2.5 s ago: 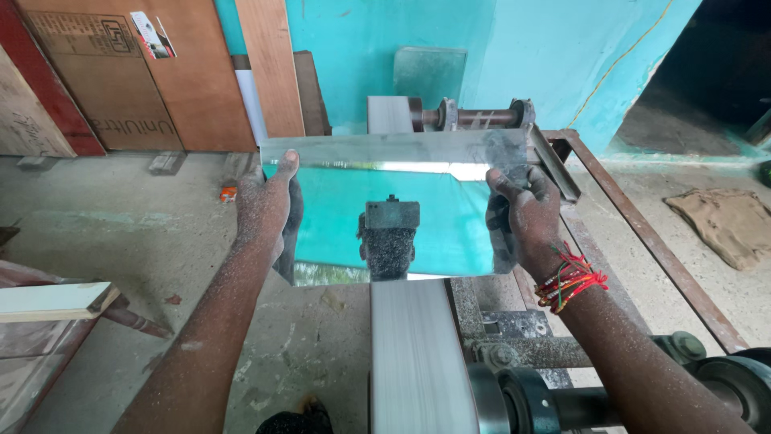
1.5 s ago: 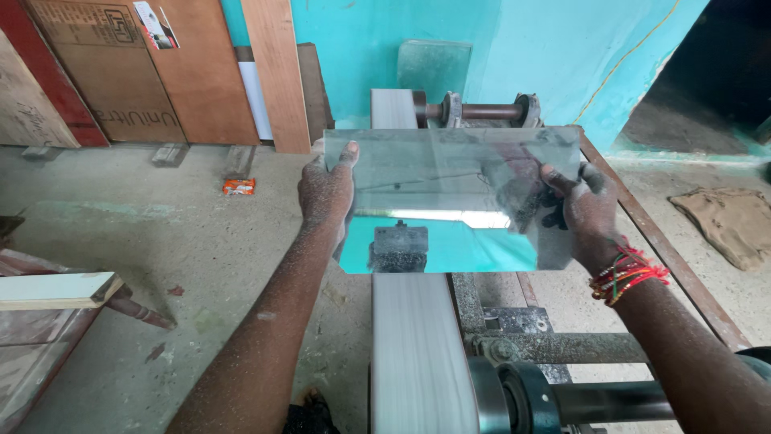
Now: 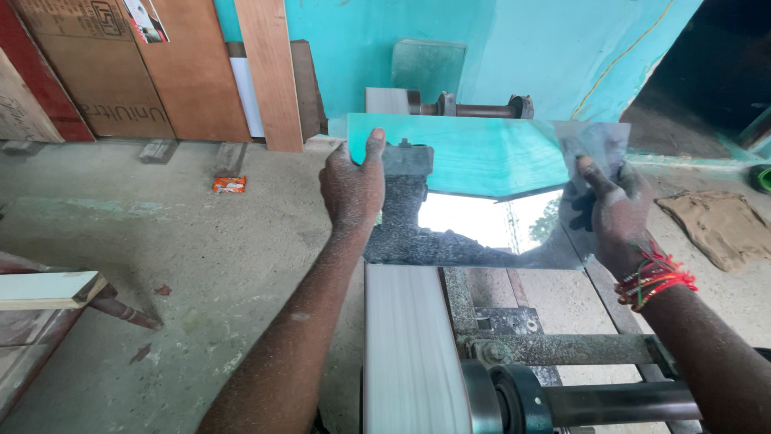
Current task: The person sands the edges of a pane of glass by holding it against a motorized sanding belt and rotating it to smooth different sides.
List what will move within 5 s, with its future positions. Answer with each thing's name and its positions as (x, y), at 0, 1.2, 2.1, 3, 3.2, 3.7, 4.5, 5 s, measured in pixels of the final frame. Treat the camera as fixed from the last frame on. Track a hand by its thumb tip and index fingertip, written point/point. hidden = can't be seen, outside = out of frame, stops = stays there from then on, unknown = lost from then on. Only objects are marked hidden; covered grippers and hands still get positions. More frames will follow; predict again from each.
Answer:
tinted reflective glass pane with clipped corners: (479, 193) (347, 195) (384, 221) (472, 208) (455, 213) (334, 207) (324, 163) (319, 136)
left hand: (380, 132)/(369, 153) (227, 142)/(232, 159) (294, 162)/(275, 180) (371, 154)/(348, 173) (353, 159)/(332, 181) (220, 156)/(215, 180) (305, 180)/(309, 199) (320, 153)/(294, 167)
right hand: (586, 162)/(585, 169) (459, 156)/(461, 168) (479, 187)/(478, 200) (576, 170)/(566, 187) (557, 169)/(554, 184) (447, 167)/(449, 178) (441, 172)/(447, 163) (460, 157)/(445, 153)

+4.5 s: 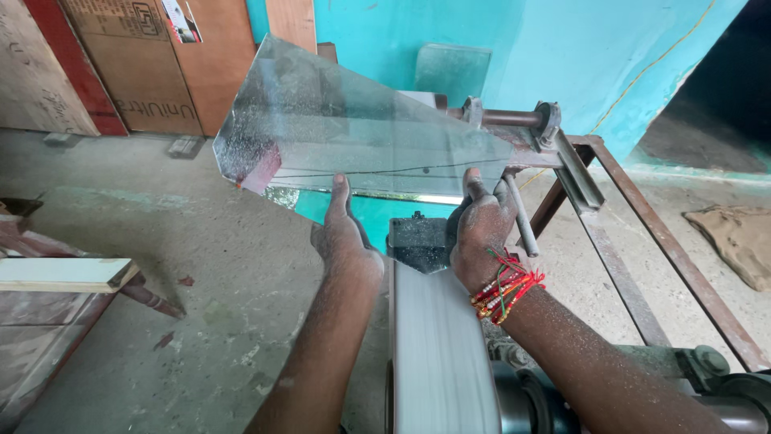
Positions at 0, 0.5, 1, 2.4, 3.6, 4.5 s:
tinted reflective glass pane with clipped corners: (359, 160) (357, 133) (381, 142) (385, 139) (391, 129) (393, 123)
left hand: (341, 175)/(341, 195) (357, 150)/(329, 163) (365, 158)/(337, 170) (368, 159)/(354, 164) (371, 157)/(356, 170) (374, 155)/(349, 177)
right hand: (475, 173)/(480, 164) (495, 159)/(480, 154) (469, 159)/(470, 155) (476, 164)/(476, 163) (488, 161)/(492, 162) (497, 158)/(496, 155)

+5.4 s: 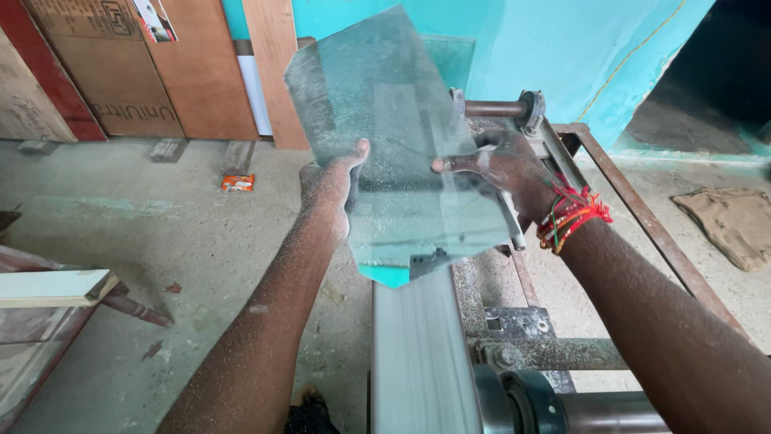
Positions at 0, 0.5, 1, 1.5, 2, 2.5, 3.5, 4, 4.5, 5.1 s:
tinted reflective glass pane with clipped corners: (393, 147) (420, 144) (421, 135) (422, 134) (417, 135) (395, 134) (372, 138) (378, 137) (414, 155) (443, 132)
left hand: (368, 143)/(360, 150) (396, 136)/(362, 141) (397, 127)/(340, 136) (397, 131)/(349, 143) (392, 134)/(361, 148) (367, 133)/(332, 149) (347, 136)/(312, 146) (352, 131)/(317, 137) (391, 145)/(360, 156) (419, 129)/(367, 141)
right hand: (457, 168)/(459, 152) (440, 164)/(455, 175) (445, 161)/(460, 174) (446, 162)/(460, 173) (444, 160)/(458, 173) (424, 163)/(432, 170) (405, 167)/(412, 164) (413, 165)/(417, 165) (448, 173)/(455, 180) (473, 165)/(480, 175)

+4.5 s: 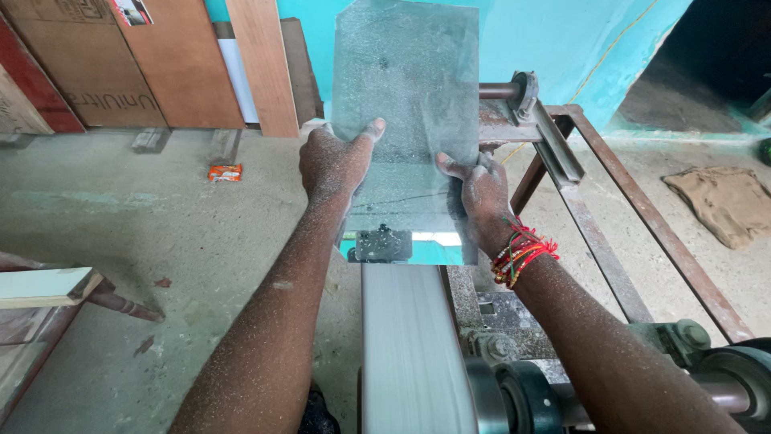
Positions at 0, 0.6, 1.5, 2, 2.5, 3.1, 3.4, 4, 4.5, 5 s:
tinted reflective glass pane with clipped corners: (406, 139) (435, 114) (347, 101) (379, 141) (425, 145) (355, 150) (351, 127) (438, 111) (380, 100) (341, 120)
left hand: (381, 128)/(349, 140) (411, 111)/(356, 124) (319, 99)/(280, 122) (354, 128)/(319, 141) (398, 134)/(365, 158) (330, 137)/(291, 152) (323, 121)/(278, 132) (412, 110)/(373, 133) (348, 111)/(319, 126) (319, 148)/(316, 153)
right hand: (441, 158)/(449, 164) (467, 149)/(475, 159) (390, 144)/(394, 137) (416, 157)/(417, 162) (462, 161)/(462, 169) (396, 168)/(403, 175) (390, 155)/(397, 173) (480, 148)/(483, 159) (448, 111)/(465, 131) (398, 106)/(440, 118)

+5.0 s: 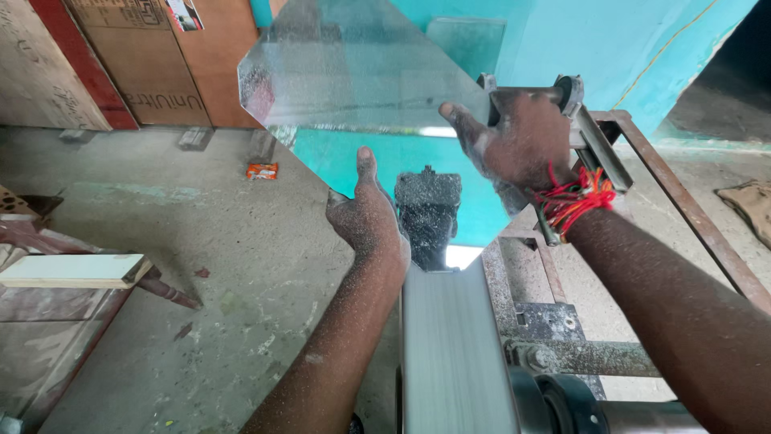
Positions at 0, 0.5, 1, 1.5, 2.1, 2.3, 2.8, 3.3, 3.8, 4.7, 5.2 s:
tinted reflective glass pane with clipped corners: (385, 123) (362, 116) (380, 89) (554, 53) (471, 100) (466, 109) (462, 132) (463, 122) (469, 131) (475, 126) (486, 116)
left hand: (364, 150)/(359, 155) (342, 151)/(336, 159) (370, 122)/(363, 130) (630, 81)/(532, 69) (446, 123)/(418, 119) (442, 132)/(412, 126) (434, 151)/(383, 130) (762, 361)/(650, 362) (436, 138)/(358, 94) (438, 130)/(404, 147) (445, 124)/(414, 148)
right hand: (444, 110)/(484, 122) (428, 123)/(471, 84) (408, 268)/(427, 132) (532, 128)/(560, 117) (532, 135)/(517, 139) (509, 137)/(504, 141) (491, 147)/(500, 162) (495, 143)/(503, 166) (491, 145)/(502, 165) (507, 144)/(516, 169) (519, 138)/(525, 154)

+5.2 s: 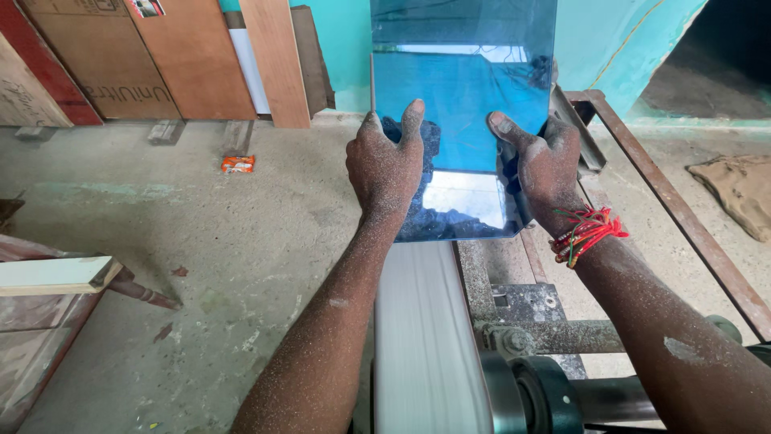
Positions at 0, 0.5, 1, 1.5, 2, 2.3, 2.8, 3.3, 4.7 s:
tinted reflective glass pane with clipped corners: (460, 96) (438, 107) (378, 121) (407, 133) (460, 131) (463, 116) (407, 115) (395, 114) (467, 102)
left hand: (418, 106)/(388, 133) (395, 113)/(347, 129) (339, 130)/(313, 148) (368, 135)/(349, 155) (416, 133)/(397, 157) (415, 122)/(380, 139) (359, 119)/(324, 130) (308, 140)/(281, 154) (360, 139)/(345, 137)
right hand: (494, 119)/(502, 135) (474, 125)/(481, 136) (424, 138)/(424, 153) (452, 149)/(455, 167) (507, 146)/(503, 162) (510, 140)/(514, 168) (458, 137)/(464, 164) (441, 139)/(437, 153) (472, 102)/(471, 104)

